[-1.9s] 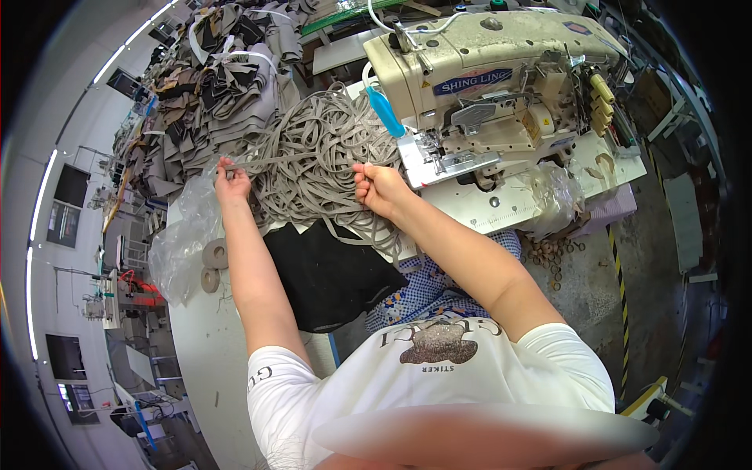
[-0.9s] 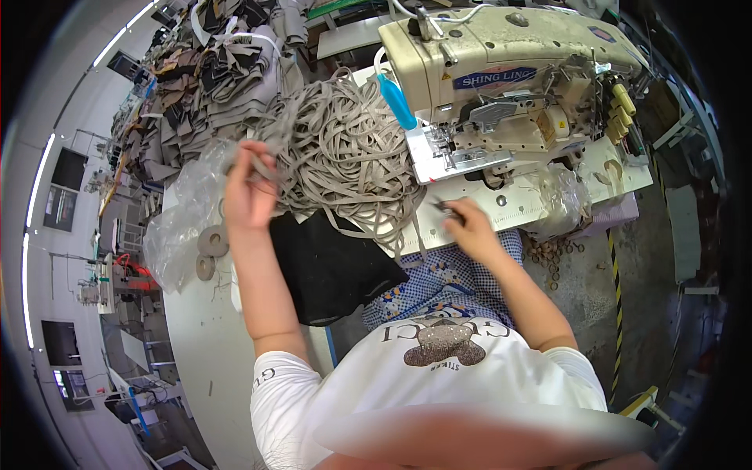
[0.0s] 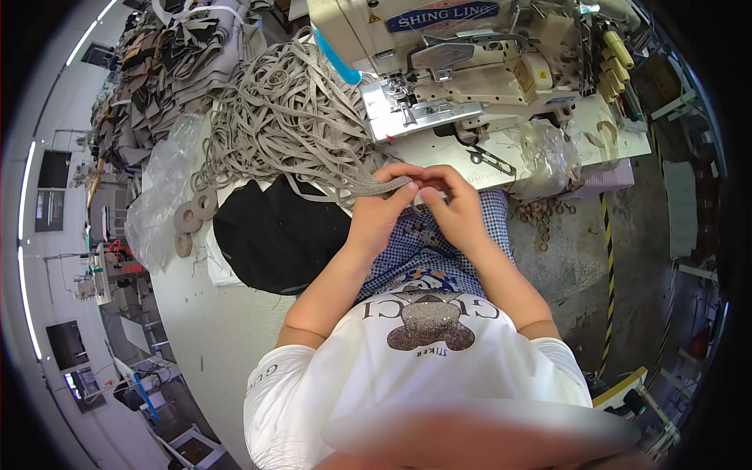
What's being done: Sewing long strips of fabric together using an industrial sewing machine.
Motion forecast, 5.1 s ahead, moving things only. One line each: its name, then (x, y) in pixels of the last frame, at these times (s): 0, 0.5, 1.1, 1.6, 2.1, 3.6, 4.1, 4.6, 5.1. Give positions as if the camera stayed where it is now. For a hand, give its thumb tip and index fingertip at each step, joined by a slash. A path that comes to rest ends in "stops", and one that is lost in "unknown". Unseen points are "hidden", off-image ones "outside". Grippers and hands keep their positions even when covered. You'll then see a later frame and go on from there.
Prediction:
grey fabric strips: (394, 184) (374, 172) (394, 122) (398, 110) (402, 114) (409, 118) stops
left hand: (412, 184)/(417, 168) (384, 167)/(385, 158) (385, 110)/(382, 111) (386, 95)/(381, 99) (387, 92)/(379, 100) (390, 89)/(384, 77) (391, 87)/(384, 76) stops
right hand: (429, 188)/(428, 176) (413, 190)/(405, 180) (434, 158)/(418, 147) (433, 136)/(421, 125) (427, 132)/(419, 124) (427, 131)/(414, 119) stops

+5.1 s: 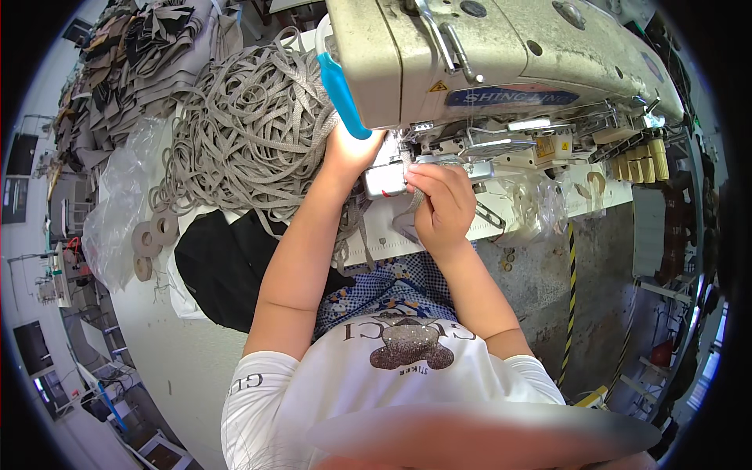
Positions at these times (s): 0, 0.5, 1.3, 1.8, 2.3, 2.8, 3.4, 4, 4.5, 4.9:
grey fabric strips: (405, 163) (406, 165) (415, 150) (413, 161) (382, 156) (393, 163) (392, 162) (394, 161) (382, 167) (370, 172)
left hand: (390, 117)/(383, 100) (391, 120)/(382, 103) (395, 110)/(390, 99) (389, 116)/(385, 106) (403, 155)/(397, 146) (411, 156)/(406, 149) (410, 162)/(404, 153) (408, 161)/(403, 151) (398, 163)/(397, 156) (387, 168)/(388, 159)
right hand: (426, 187)/(416, 176) (430, 194)/(414, 179) (434, 155)/(426, 141) (434, 170)/(424, 161) (431, 152)/(430, 138) (431, 153)/(432, 139) (432, 151)/(432, 136) (426, 159)/(423, 142) (414, 166)/(413, 159) (411, 176)/(415, 168)

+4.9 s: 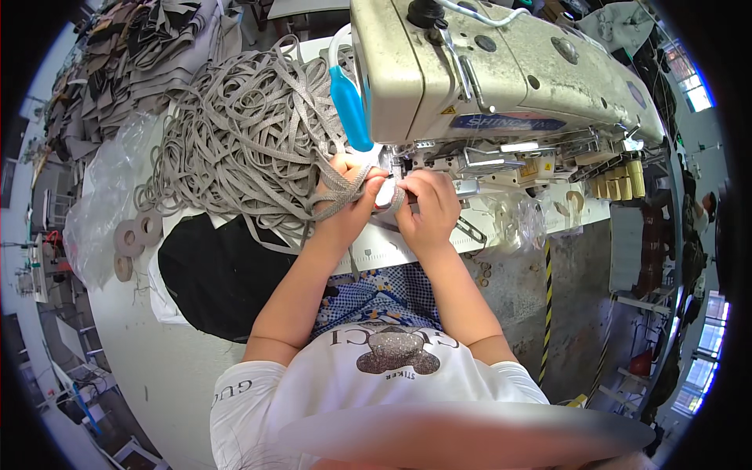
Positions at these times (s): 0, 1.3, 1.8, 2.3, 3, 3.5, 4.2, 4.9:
grey fabric strips: (364, 184) (363, 184) (364, 184) (363, 184) (361, 184) (358, 183) (397, 171) (353, 152)
right hand: (403, 190)/(408, 183) (402, 189)/(409, 182) (402, 187)/(408, 180) (399, 189)/(405, 182) (401, 190)/(403, 183) (400, 191)/(400, 181) (398, 190)/(399, 179) (369, 191)/(361, 177)

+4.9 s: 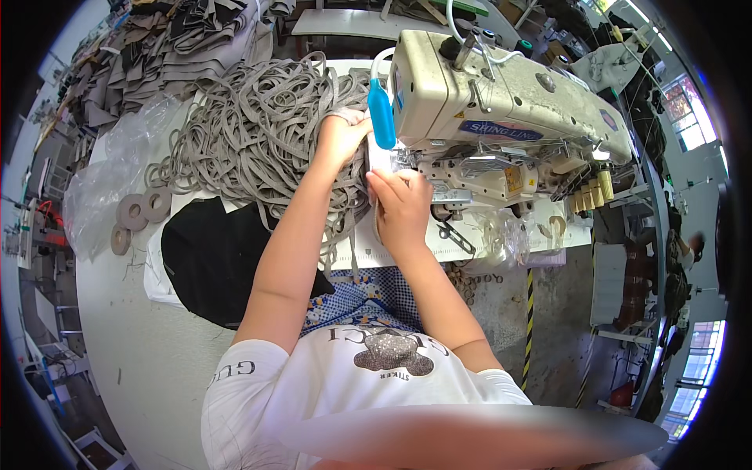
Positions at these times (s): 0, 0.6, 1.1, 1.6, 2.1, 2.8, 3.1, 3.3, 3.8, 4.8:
grey fabric strips: (369, 159) (365, 195) (351, 216) (346, 221) (352, 222) (353, 239) (359, 221) (365, 215) (378, 209) (404, 186)
left hand: (376, 121)/(373, 130) (338, 153)/(346, 159) (324, 168)/(340, 166) (305, 170)/(327, 167) (308, 167)/(336, 168) (321, 207)/(370, 216) (373, 236)/(378, 214) (367, 214)/(365, 198) (375, 191)/(375, 184) (392, 149)/(387, 142)
right hand: (381, 191)/(376, 177) (416, 254)/(413, 246) (388, 313)/(382, 305) (395, 313)/(392, 306) (417, 303)/(413, 301) (400, 276)/(393, 250) (381, 235)/(378, 208) (389, 240)/(381, 231) (409, 241)/(403, 225) (415, 215)/(416, 209)

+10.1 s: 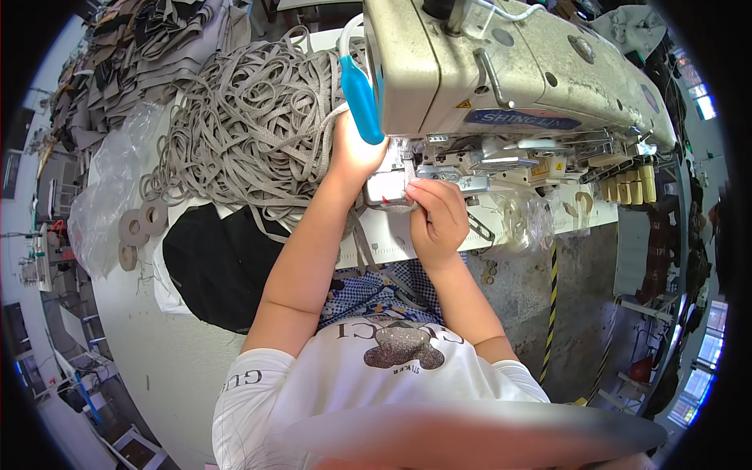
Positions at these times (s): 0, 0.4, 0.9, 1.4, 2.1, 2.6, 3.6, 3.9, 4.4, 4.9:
grey fabric strips: (409, 169) (409, 168) (410, 166) (408, 162) (339, 116) (281, 153) (275, 227) (282, 224) (313, 202) (354, 230)
left hand: (389, 125)/(384, 120) (390, 124)/(381, 120) (388, 119)/(385, 116) (382, 117)/(382, 109) (299, 100)/(308, 97) (228, 124)/(230, 123) (221, 149)/(206, 158) (223, 144)/(211, 151) (242, 163)/(278, 160) (330, 205)/(363, 182)
right hand: (418, 195)/(415, 190) (415, 193)/(414, 189) (416, 193)/(413, 188) (417, 194)/(413, 187) (403, 196)/(394, 189) (381, 207)/(376, 204) (367, 285)/(360, 282) (376, 275)/(367, 273) (414, 226)/(413, 218) (385, 250)/(388, 223)

